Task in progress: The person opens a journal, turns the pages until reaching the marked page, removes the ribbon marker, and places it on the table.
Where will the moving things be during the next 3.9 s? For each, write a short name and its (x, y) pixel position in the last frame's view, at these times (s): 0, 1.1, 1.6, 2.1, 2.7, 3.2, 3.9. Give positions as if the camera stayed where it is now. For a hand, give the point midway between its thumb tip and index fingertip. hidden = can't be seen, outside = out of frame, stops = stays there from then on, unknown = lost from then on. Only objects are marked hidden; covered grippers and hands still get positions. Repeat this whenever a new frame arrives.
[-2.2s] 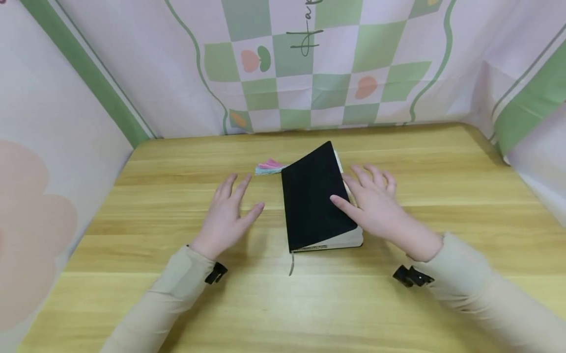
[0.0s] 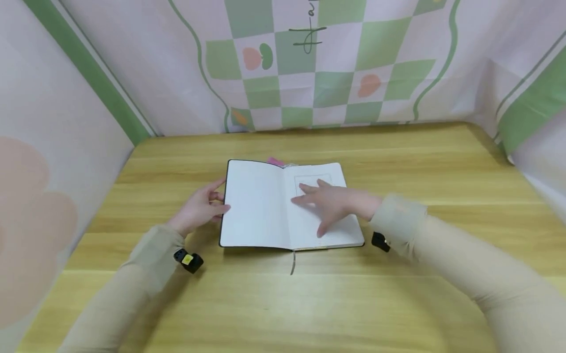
right hand: (317, 217) (331, 178) (341, 173) (346, 173) (326, 162) (284, 186) (275, 215)

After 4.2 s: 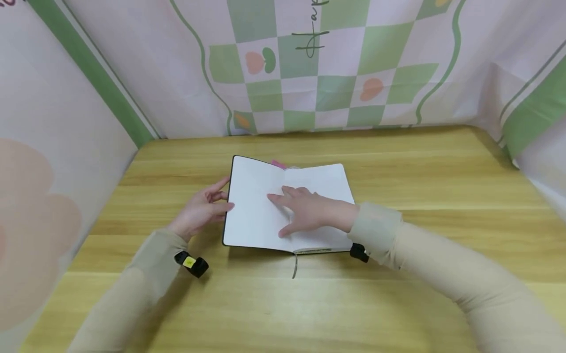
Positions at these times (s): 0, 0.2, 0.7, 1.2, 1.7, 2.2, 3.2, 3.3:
right hand: (285, 213) (300, 205) (331, 185) (335, 181) (338, 181) (329, 183) (339, 166) (341, 165)

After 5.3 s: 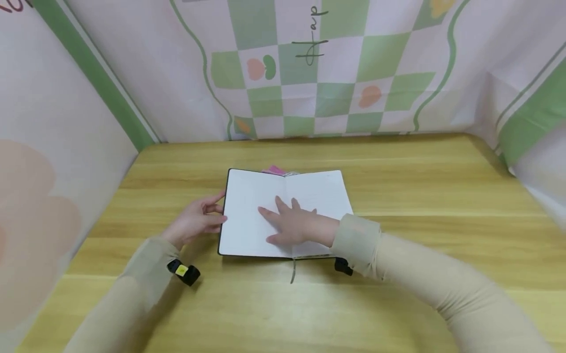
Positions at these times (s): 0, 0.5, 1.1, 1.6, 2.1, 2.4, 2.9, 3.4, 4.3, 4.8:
right hand: (274, 223) (313, 206) (330, 186) (331, 187) (332, 189) (333, 183) (326, 176) (294, 196) unknown

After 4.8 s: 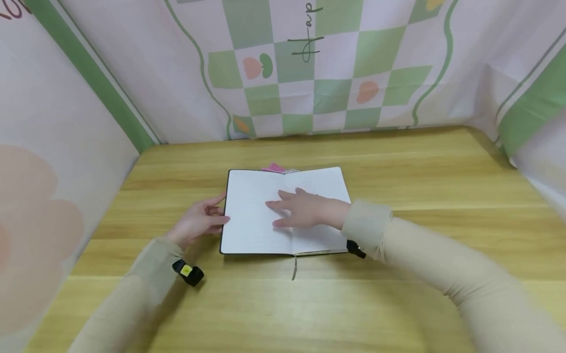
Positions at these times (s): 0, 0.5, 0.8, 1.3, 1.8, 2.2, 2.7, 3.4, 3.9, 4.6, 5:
right hand: (281, 214) (317, 199) (325, 186) (331, 182) (336, 182) (341, 177) (335, 168) (287, 202) (278, 225) (297, 214) (322, 200)

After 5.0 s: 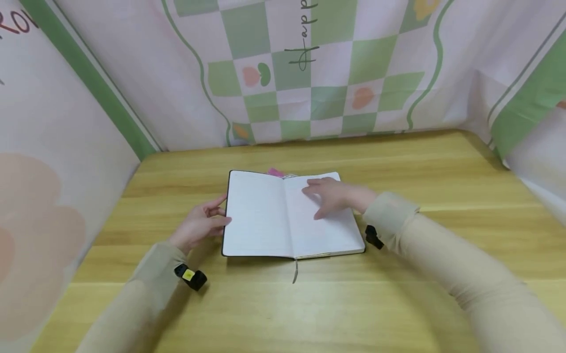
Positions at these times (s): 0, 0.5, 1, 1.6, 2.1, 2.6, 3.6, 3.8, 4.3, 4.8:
right hand: (320, 204) (326, 188) (328, 187) (328, 188) (334, 184) (332, 174) (283, 214) (280, 221) (278, 219) unknown

